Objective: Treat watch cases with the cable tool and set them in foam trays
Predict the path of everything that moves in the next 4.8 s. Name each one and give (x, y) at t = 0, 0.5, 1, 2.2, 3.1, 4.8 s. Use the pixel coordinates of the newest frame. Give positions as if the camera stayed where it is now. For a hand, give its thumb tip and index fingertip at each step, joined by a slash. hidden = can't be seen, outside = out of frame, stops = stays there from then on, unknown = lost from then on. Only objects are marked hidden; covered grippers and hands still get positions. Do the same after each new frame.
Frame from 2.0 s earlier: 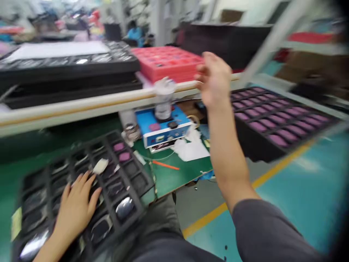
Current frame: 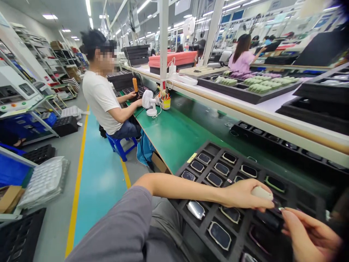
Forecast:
black foam tray of watch cases: (237, 204) (237, 204) (237, 204) (237, 204) (237, 204) (235, 190)
white watch case: (263, 194) (265, 195) (268, 192) (262, 195) (266, 188) (239, 133)
metal-tipped cable tool: (285, 211) (282, 203) (287, 203) (281, 201) (290, 198) hidden
left hand: (288, 218)/(273, 198) (290, 211)/(275, 200) (284, 197)/(280, 196) (275, 198)/(276, 198) (282, 189)/(276, 188) (206, 148)/(204, 147)
right hand: (284, 209)/(280, 210) (277, 208)/(276, 208) (281, 200)/(281, 199) (276, 204)/(274, 196) (293, 202)/(291, 195) (345, 238)/(327, 226)

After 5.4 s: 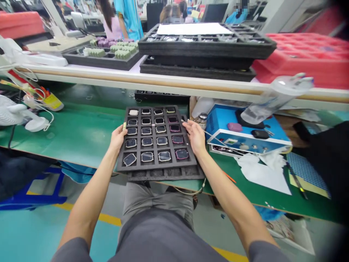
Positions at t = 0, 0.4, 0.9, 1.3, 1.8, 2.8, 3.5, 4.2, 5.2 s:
purple watch case: (182, 154) (184, 152) (183, 126) (182, 129) (182, 131) (184, 133) (184, 133) (183, 132) (190, 139)
metal-tipped cable tool: hidden (199, 122) (210, 118) (197, 127) (197, 131) (194, 130) (194, 131) (193, 129) (198, 139)
left hand: (129, 128)/(128, 123) (180, 151)/(182, 147) (195, 127)/(189, 121) (188, 130)/(184, 126) (185, 131)/(181, 127) (191, 134)/(186, 130) (191, 134)/(186, 131) (191, 135)/(185, 131) (196, 144)/(190, 139)
right hand: (192, 121)/(188, 122) (201, 122)/(199, 120) (218, 118)/(210, 116) (204, 129)/(200, 128) (203, 133)/(200, 131) (199, 134)/(196, 130) (198, 133)/(196, 131) (198, 132)/(195, 130) (198, 157)/(197, 155)

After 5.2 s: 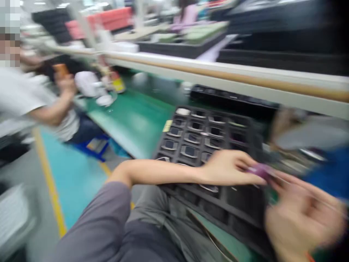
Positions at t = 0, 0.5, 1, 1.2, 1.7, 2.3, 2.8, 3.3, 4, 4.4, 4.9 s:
purple watch case: (260, 172) (256, 166) (253, 160) (252, 158) (261, 156) (261, 155) (261, 154) (261, 155) (261, 154) (255, 154) (246, 193)
metal-tipped cable tool: (278, 180) (276, 173) (273, 166) (272, 163) (290, 163) (292, 162) (293, 163) (292, 163) (292, 163) (288, 163) (299, 171)

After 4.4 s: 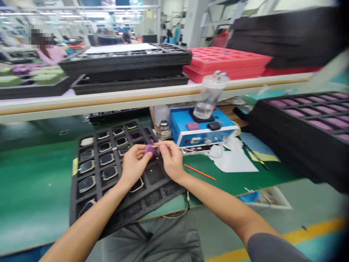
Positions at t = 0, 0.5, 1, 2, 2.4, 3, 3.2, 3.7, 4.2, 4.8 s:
purple watch case: (149, 150) (161, 177) (156, 175) stops
purple watch case: hidden (146, 161) (152, 158) (151, 150) (151, 150) (151, 148) stops
metal-tipped cable tool: (158, 146) (164, 147) (167, 144) (159, 147) stops
left hand: (154, 153)/(150, 149) (159, 178)/(166, 170) (156, 168)/(156, 163) (154, 152)/(151, 145) stops
right hand: (162, 146)/(158, 146) (170, 143)/(166, 143) (172, 141)/(167, 141) (163, 147)/(159, 146) (163, 148)/(159, 146) (163, 146)/(159, 145) stops

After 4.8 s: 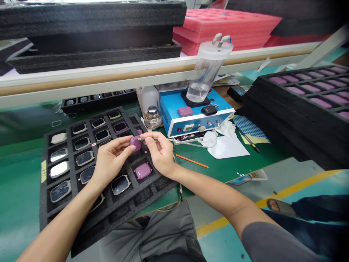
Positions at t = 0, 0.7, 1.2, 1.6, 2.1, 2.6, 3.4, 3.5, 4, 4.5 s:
purple watch case: (136, 143) (134, 145) (135, 144) (135, 146) (134, 145) (135, 145) (135, 145) (135, 145) (135, 155) (135, 156)
left hand: (139, 147)/(134, 138) (139, 148)/(135, 139) (138, 148)/(136, 139) (139, 149)/(137, 140) (139, 149)/(136, 140) (139, 149)/(137, 140) (140, 149)/(137, 140) (139, 149)/(137, 140) (135, 153)/(139, 144) (129, 139)/(131, 135)

